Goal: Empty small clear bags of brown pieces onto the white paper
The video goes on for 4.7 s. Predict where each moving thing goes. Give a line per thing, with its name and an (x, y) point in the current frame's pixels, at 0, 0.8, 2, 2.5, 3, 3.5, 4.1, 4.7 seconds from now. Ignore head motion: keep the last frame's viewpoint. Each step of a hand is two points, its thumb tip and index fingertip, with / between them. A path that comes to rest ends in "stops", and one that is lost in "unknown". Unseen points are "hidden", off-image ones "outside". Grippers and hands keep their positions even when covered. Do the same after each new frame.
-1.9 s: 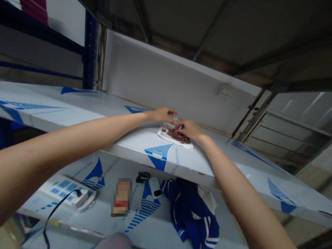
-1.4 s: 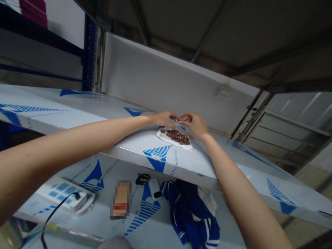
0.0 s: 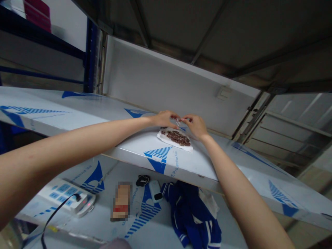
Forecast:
small clear zip bag with brown pieces: (175, 123) (174, 123) (180, 118) (181, 118) (179, 119) (178, 121) (178, 122) (181, 120)
left hand: (180, 129)/(181, 120) (179, 115)/(178, 112) (181, 109)/(180, 111) (182, 107)/(182, 110) (183, 107)/(182, 110) (183, 109)/(182, 111) (185, 111)/(183, 112) (184, 108)/(181, 110)
right hand: (181, 118)/(179, 120) (185, 115)/(184, 117) (190, 111)/(193, 108) (188, 110)/(193, 106) (186, 111)/(189, 108) (186, 112)/(190, 109) (185, 112)/(192, 111) (187, 111)/(193, 106)

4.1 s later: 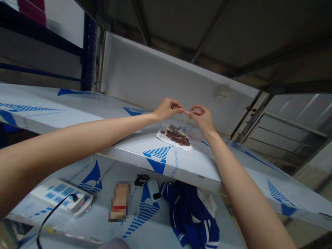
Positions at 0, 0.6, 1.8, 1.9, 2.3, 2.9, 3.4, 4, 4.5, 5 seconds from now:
small clear zip bag with brown pieces: (178, 122) (180, 119) (149, 121) (147, 122) hidden hidden hidden hidden hidden hidden
small clear zip bag: hidden hidden (196, 134) (196, 134) (195, 134) (196, 130) (185, 117) (179, 118) (178, 121) (178, 121)
left hand: (185, 110)/(183, 112) (184, 107)/(181, 109) (161, 115)/(154, 119) (162, 118)/(154, 123) (170, 116)/(165, 122) (173, 115)/(168, 120) (183, 115)/(184, 118) (182, 114)/(178, 120) (183, 117)/(177, 123) (181, 118)/(177, 124)
right hand: (185, 112)/(192, 110) (187, 110)/(193, 106) (205, 140)/(201, 136) (205, 138)/(202, 136) (202, 135)/(201, 134) (197, 122)/(198, 122) (185, 110)/(179, 117) (178, 118)/(175, 121) (177, 122)/(174, 124) (180, 122)/(178, 126)

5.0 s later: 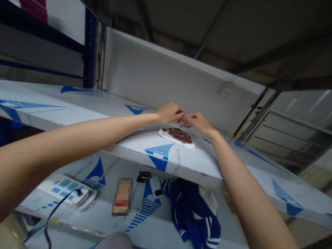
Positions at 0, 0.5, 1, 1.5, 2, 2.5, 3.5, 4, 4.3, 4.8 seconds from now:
small clear zip bag: (181, 118) (183, 119) (182, 118) (182, 117) (174, 113) (175, 116) (175, 116) (174, 116) (177, 118) (175, 115)
left hand: (183, 115)/(179, 121) (184, 116)/(178, 121) (183, 113)/(187, 104) (184, 122)/(188, 108) (178, 114)/(180, 104) (180, 119)/(180, 110) (182, 117)/(182, 111) (181, 118)/(182, 112) (184, 122)/(185, 116) (183, 117)/(183, 113)
right hand: (183, 119)/(180, 124) (186, 116)/(182, 119) (188, 117)/(185, 121) (187, 115)/(185, 120) (178, 131)/(177, 130) (182, 120)/(181, 121) (183, 127)/(182, 128) (180, 132)/(180, 133) (185, 114)/(185, 115) (185, 122)/(184, 122)

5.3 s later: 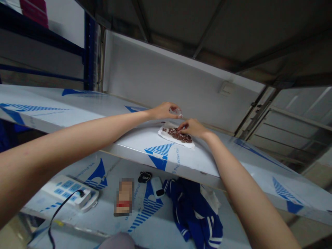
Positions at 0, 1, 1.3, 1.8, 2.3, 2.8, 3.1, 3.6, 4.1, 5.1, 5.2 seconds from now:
left hand: (182, 117)/(181, 114) (182, 123)/(185, 117) (181, 117)/(182, 112) (181, 114)/(182, 109) (180, 119)/(181, 114) (181, 118)/(181, 114) (181, 116)/(180, 114) (179, 118)/(179, 115) (183, 119)/(184, 115) (178, 105)/(178, 104) (178, 105)/(178, 104)
right hand: (179, 132)/(177, 132) (184, 116)/(184, 117) (190, 114)/(188, 116) (179, 130)/(176, 129) (184, 119)/(182, 119) (188, 114)/(187, 115) (178, 131)/(176, 132) (180, 125)/(179, 126) (183, 111)/(181, 116) (186, 112)/(189, 109) (187, 112)/(189, 109)

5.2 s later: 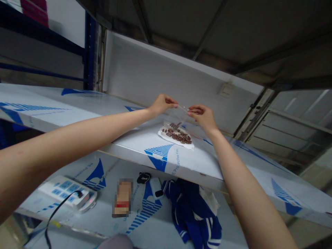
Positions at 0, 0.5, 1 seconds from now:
right hand: (187, 113)/(189, 110) (188, 112)/(198, 106) (186, 113)/(192, 109)

